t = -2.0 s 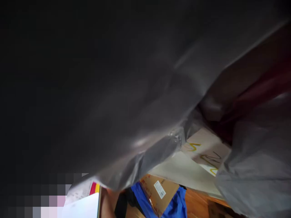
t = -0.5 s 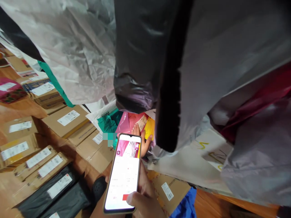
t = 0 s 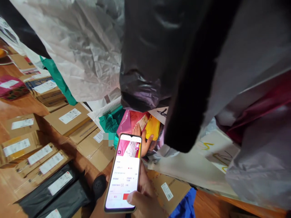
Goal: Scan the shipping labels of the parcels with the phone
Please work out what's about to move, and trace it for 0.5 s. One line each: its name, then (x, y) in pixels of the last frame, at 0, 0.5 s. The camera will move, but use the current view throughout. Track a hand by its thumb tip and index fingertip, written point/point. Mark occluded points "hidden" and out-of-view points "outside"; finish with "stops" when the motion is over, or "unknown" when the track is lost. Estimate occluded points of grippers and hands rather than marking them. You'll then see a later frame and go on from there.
smartphone: (124, 173) (117, 178)
right hand: (123, 199)/(127, 153) (122, 183)/(118, 167)

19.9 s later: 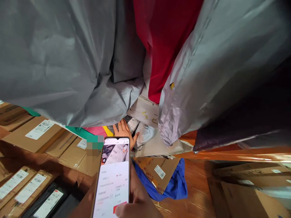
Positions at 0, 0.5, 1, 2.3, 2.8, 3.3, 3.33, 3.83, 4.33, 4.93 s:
smartphone: (112, 180) hidden hidden hidden (129, 169) (146, 169) (145, 168) (145, 166) (145, 166) (142, 168)
black plastic parcel with white label: (130, 124) (131, 124) (131, 124) hidden hidden (119, 138) stops
left hand: (137, 131)/(131, 121) (137, 131)/(125, 122) (137, 131)/(126, 121) (133, 115)/(133, 107) (129, 119)/(128, 113) unknown

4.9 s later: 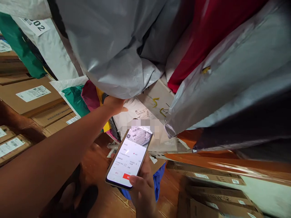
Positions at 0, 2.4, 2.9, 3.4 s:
black plastic parcel with white label: (113, 125) (108, 113) stops

